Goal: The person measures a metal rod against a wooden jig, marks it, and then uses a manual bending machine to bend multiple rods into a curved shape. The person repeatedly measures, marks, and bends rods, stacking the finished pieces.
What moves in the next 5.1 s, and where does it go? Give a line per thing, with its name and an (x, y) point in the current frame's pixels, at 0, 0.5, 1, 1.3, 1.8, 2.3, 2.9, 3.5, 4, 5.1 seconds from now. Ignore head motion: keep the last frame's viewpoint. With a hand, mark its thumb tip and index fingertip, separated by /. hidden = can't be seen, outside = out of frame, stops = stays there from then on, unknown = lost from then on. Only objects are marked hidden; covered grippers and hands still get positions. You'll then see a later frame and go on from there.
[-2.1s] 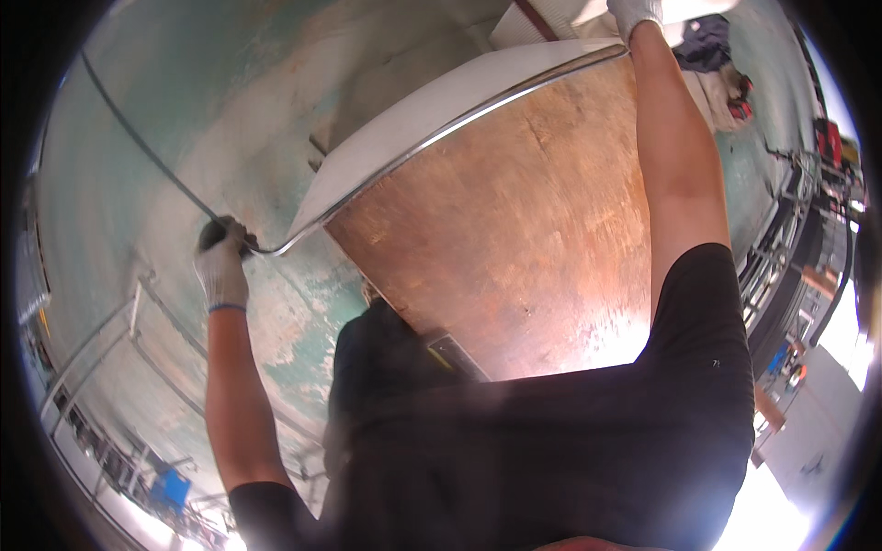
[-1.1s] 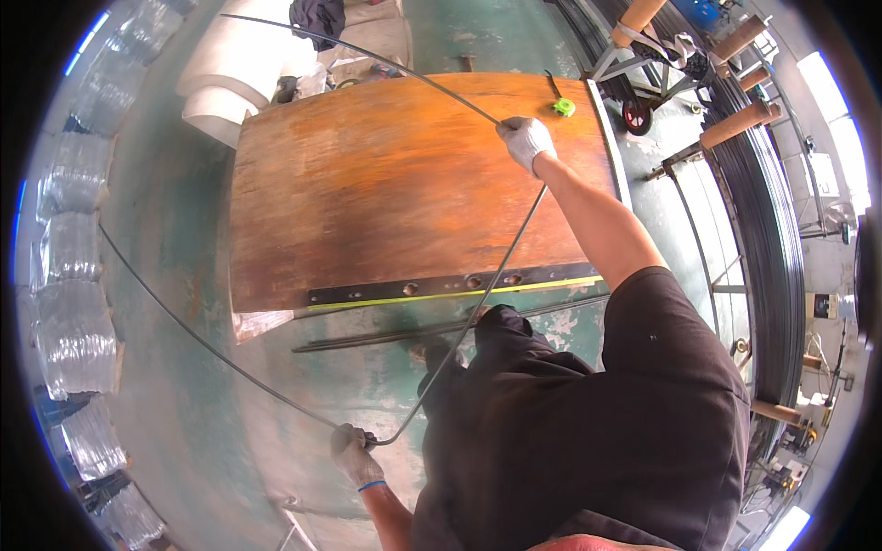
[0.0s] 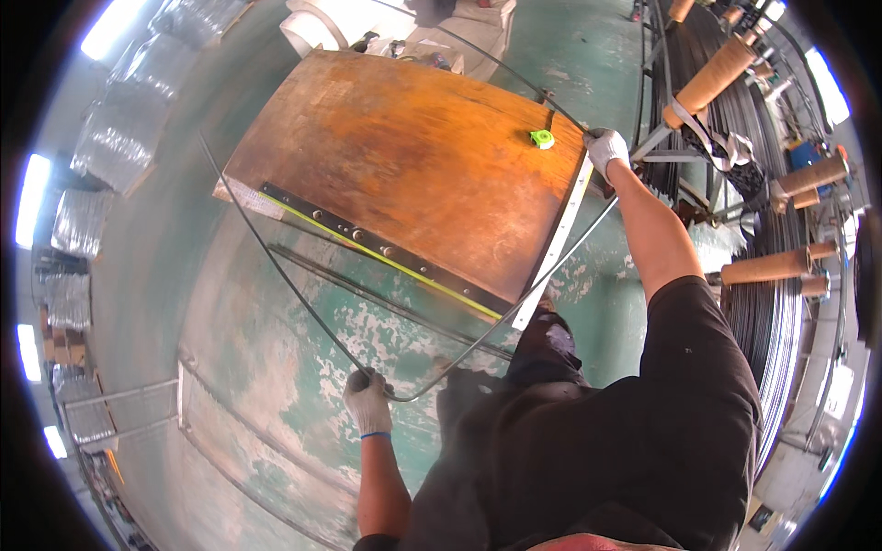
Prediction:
U-shaped bent metal rod: (513, 310) (627, 220) (606, 184) (590, 156) (599, 141) (604, 146) (624, 147) stops
green tape measure: (543, 139) (543, 139) (543, 139) (543, 139) (543, 139) (536, 144) (554, 205) (545, 216) (549, 215) (550, 224)
left hand: (378, 375)/(374, 370) (448, 338)/(445, 337) (470, 302)/(459, 307) (502, 287)/(495, 285) (527, 289)/(525, 289) (529, 282)/(522, 288) (556, 223)/(533, 222) (549, 220)/(529, 214) (546, 225)/(532, 216) (550, 231)/(530, 227)
right hand: (586, 135)/(589, 136) (594, 113)/(595, 113) (578, 89)/(580, 89) (553, 89)/(554, 88) (562, 103)/(560, 101) (535, 159)/(523, 137) (543, 212)/(533, 202) (536, 223)/(529, 224) (538, 218)/(533, 222) (544, 232)/(543, 236)

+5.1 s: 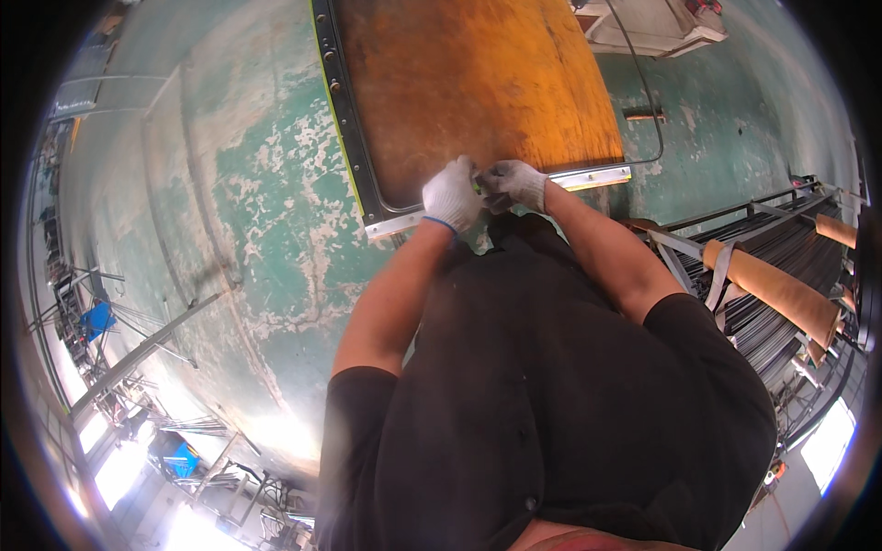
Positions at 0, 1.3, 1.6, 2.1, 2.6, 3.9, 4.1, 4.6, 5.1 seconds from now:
U-shaped bent metal rod: (549, 174) (549, 174) (549, 174) (514, 180) (504, 183) (487, 199) (495, 195) (502, 172) (513, 142)
green tape measure: (481, 183) (443, 221) (356, 336) (370, 317) (395, 270) (398, 292) (396, 267) (359, 160) (369, 131)
left hand: (481, 189)/(471, 168) (450, 208)/(446, 217) (369, 326)/(368, 329) (353, 300)/(361, 302) (379, 242)/(389, 247) (385, 274)/(394, 279) (381, 241)/(389, 245) (372, 171)/(354, 155) (366, 138)/(352, 134)
right hand: (478, 184)/(479, 187) (482, 164)/(486, 167) (502, 137)/(506, 145) (491, 194)/(490, 191) (475, 213)/(479, 198) (480, 209)/(478, 194) (480, 208)/(479, 196) (479, 212)/(482, 202) (477, 213)/(480, 204)

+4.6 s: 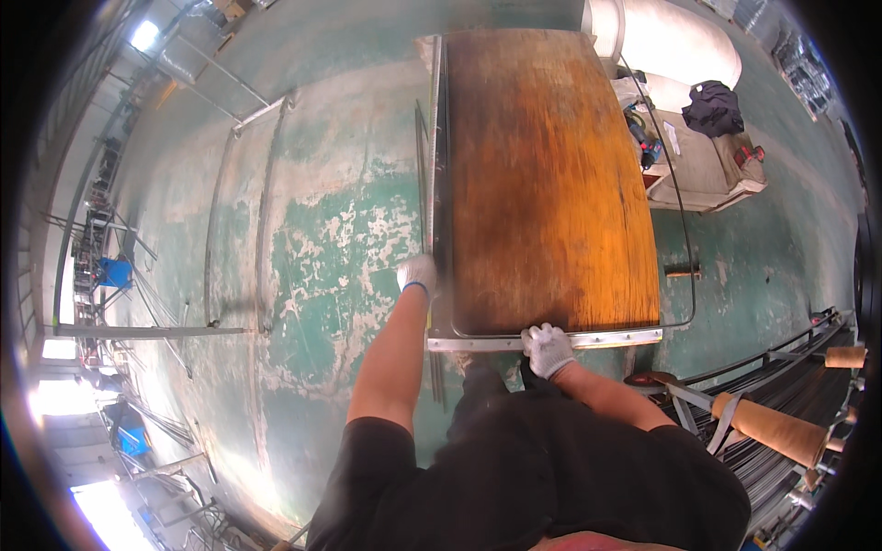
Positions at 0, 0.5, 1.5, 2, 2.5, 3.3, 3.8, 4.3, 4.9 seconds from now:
green tape measure: (427, 271) (443, 246) (429, 261) (447, 298) (464, 411) (464, 410) (463, 408) (460, 403) (455, 395)
left hand: (440, 287)/(427, 268) (442, 256)/(430, 247) (438, 276)/(424, 264) (453, 282)/(454, 288) (462, 388)/(466, 396) (464, 386)/(469, 394) (462, 388)/(466, 393) (461, 391)/(461, 392) (469, 380)/(467, 389)

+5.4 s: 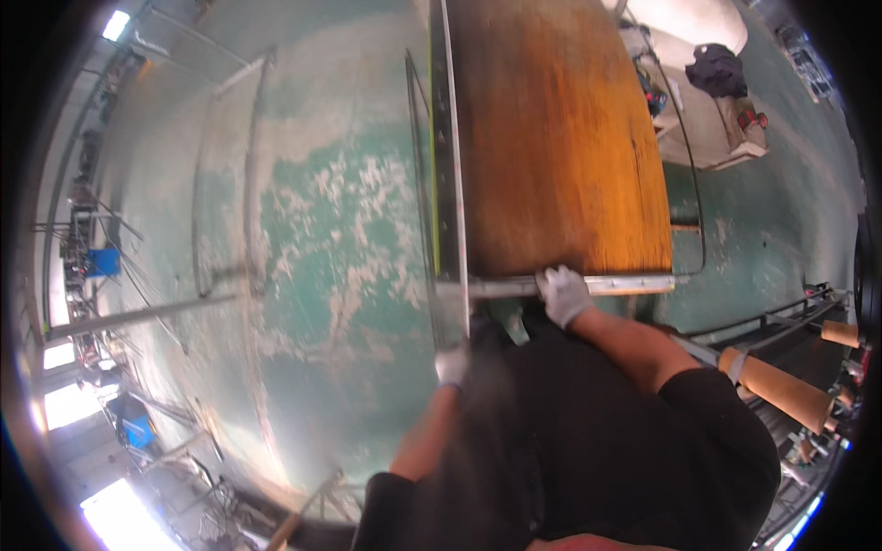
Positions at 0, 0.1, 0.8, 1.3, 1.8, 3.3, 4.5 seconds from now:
U-shaped bent metal rod: (590, 275) (590, 276) (587, 277) (598, 277) (593, 280) (545, 282) (528, 284)
green tape measure: (464, 361) (468, 357) (473, 357) (478, 323) (471, 297) (471, 304) (506, 296)
left hand: (461, 342)/(462, 343) (467, 342)/(466, 343) (472, 333)/(473, 343) (470, 296)/(479, 305) (475, 265)/(478, 278) (461, 274)/(471, 281) (513, 280)/(516, 280)
right hand: (545, 292)/(544, 278) (546, 292)/(544, 276) (545, 291)/(544, 275) (540, 291)/(539, 284) (643, 246)/(654, 242) (645, 241)/(649, 234) (597, 267)/(599, 260)

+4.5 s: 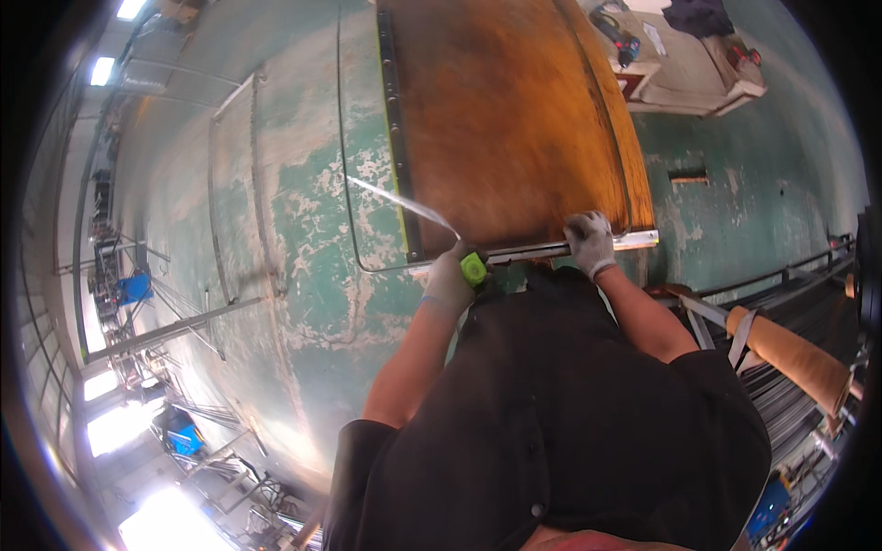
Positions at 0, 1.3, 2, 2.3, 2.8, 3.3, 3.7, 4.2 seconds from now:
U-shaped bent metal rod: (499, 253) (519, 251) (524, 246) (524, 247) (538, 248) (525, 246) stops
green tape measure: (471, 267) (582, 223) (591, 223) (590, 226) (549, 263) (555, 244) (591, 232) (584, 216)
left hand: (476, 251)/(480, 251) (498, 263)/(504, 251) (501, 255)/(506, 250) (507, 256)/(507, 252) (515, 261)/(517, 252) (512, 250)/(513, 246) (513, 250)/(512, 247) (505, 254)/(505, 249)
right hand: (570, 228)/(571, 220) (568, 228)/(585, 210) (580, 228)/(592, 213) (580, 231)/(586, 222) (540, 272)/(547, 252) (542, 247)/(557, 237) (581, 231)/(587, 223) (583, 213)/(583, 209)

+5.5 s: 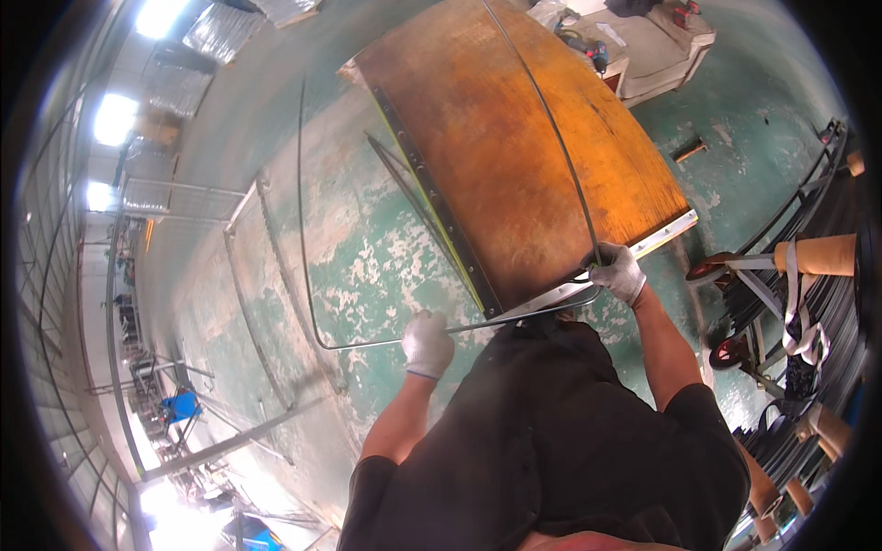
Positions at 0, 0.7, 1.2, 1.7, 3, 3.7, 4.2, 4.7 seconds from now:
U-shaped bent metal rod: (466, 328) (435, 238) (444, 210) (449, 214) (440, 205) (448, 202) stops
green tape measure: (597, 262) (587, 291) (546, 297) (515, 295) (504, 300) (470, 276) (443, 377) (337, 391)
left hand: (439, 331)/(441, 327) (410, 226)/(413, 219) (424, 182)/(427, 182) (447, 195)/(447, 193) (449, 193)/(452, 187) (481, 272)/(489, 274) (540, 172)/(543, 171) (614, 75)/(616, 82)
right hand: (594, 274)/(587, 265) (577, 295)/(578, 283) (532, 293)/(542, 298) (503, 293)/(511, 296) (496, 293)/(511, 297) (463, 260)/(504, 278) (452, 368)/(459, 367) (355, 391)/(356, 392)

